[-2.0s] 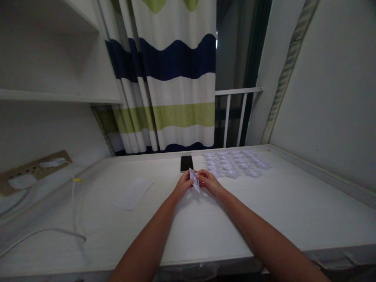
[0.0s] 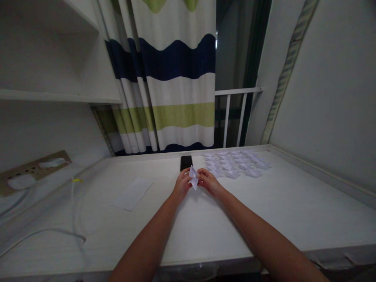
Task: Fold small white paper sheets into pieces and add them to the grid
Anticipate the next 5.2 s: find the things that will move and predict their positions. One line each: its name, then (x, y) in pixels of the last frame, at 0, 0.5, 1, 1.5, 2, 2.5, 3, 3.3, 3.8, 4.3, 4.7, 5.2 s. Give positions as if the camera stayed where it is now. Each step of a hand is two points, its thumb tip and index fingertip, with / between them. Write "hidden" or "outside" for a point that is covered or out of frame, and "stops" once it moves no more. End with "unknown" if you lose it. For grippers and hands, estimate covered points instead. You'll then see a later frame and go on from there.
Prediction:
folded white paper boat: (194, 178) (195, 180) (195, 180) (194, 170) (219, 159) (268, 161) (273, 170) (271, 170) stops
left hand: (193, 177)/(191, 169) (193, 178)/(192, 171) (195, 178)/(194, 171) (192, 168)/(191, 169) (212, 158)/(211, 162) (260, 160)/(261, 161) (266, 168)/(266, 168) (265, 168)/(265, 168) (261, 164)/(263, 164) (223, 163)/(222, 168) (190, 176)/(190, 182) (181, 174)/(182, 177)
right hand: (196, 176)/(198, 175) (196, 178)/(198, 176) (198, 178)/(198, 176) (201, 169)/(201, 170) (229, 156)/(230, 159) (280, 159)/(280, 159) (280, 168)/(281, 169) (279, 168)/(279, 169) (285, 166)/(284, 167) (236, 157)/(236, 159) (194, 172)/(194, 175) (192, 177)/(193, 181)

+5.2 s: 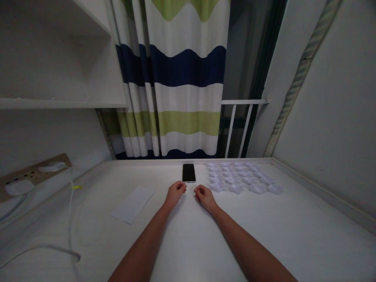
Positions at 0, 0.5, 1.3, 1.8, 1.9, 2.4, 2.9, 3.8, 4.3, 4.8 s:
small white paper sheet: (133, 204) (142, 199) (143, 200) (137, 186) (147, 182) (186, 189) (191, 189) (194, 191) (194, 196) (193, 194)
left hand: (184, 186)/(185, 189) (153, 194)/(148, 194) (146, 191)/(146, 194) (143, 177)/(143, 178) (152, 174)/(152, 176) (179, 175)/(179, 177) (189, 187)/(188, 187) (191, 192)/(191, 189) (188, 196)/(190, 192) (192, 196)/(191, 185)
right hand: (195, 190)/(196, 194) (195, 190)/(195, 194) (195, 191)/(195, 194) (194, 191)/(195, 194) (194, 190)/(195, 193) (200, 183)/(197, 189) (199, 187)/(201, 189) (204, 193)/(203, 189) (206, 195)/(202, 193) (206, 192)/(204, 193)

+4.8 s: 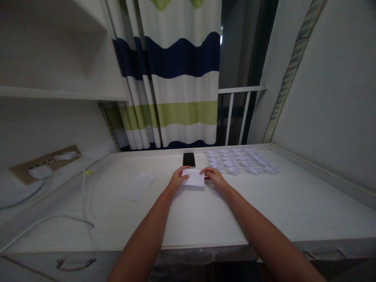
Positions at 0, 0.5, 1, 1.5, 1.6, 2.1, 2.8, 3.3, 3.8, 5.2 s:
small white paper sheet: (193, 178) (196, 176) (197, 172) (197, 173) (197, 173) (197, 173) (195, 171) (194, 170) (192, 168) (197, 174)
left hand: (190, 176)/(190, 168) (193, 173)/(188, 161) (194, 174)/(194, 174) (194, 174)/(194, 175) (194, 174)/(194, 175) (194, 174)/(193, 175) (192, 172)/(191, 173) (191, 171)/(190, 172) (189, 169)/(188, 171) (194, 175)/(193, 175)

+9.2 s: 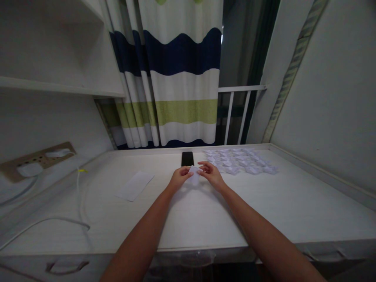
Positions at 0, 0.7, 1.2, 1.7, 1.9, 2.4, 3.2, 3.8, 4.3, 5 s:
right hand: (198, 172)/(197, 165) (198, 170)/(196, 168) (198, 169)/(196, 168) (198, 169)/(196, 169) (198, 169)/(196, 168) (198, 169)/(196, 169) (197, 170)/(197, 172) (199, 169)/(201, 172) (200, 168)/(201, 171) (202, 166)/(204, 170)

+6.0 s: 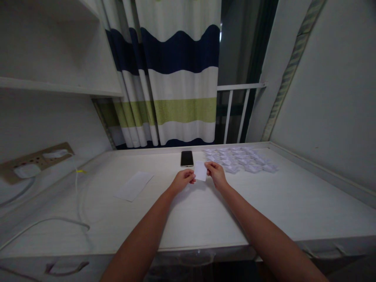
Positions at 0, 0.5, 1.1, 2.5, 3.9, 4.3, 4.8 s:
small white paper sheet: (200, 171) (198, 173) (195, 175) (193, 174) (190, 183) stops
left hand: (198, 176)/(195, 176) (195, 178)/(193, 169) (199, 178)/(194, 174) (192, 173)/(192, 170) (189, 173)/(190, 176) stops
right hand: (204, 163)/(205, 167) (201, 166)/(200, 164) (197, 170)/(197, 168) (198, 171)/(198, 168) (194, 175)/(189, 172) (195, 178)/(188, 175) (193, 178)/(189, 175)

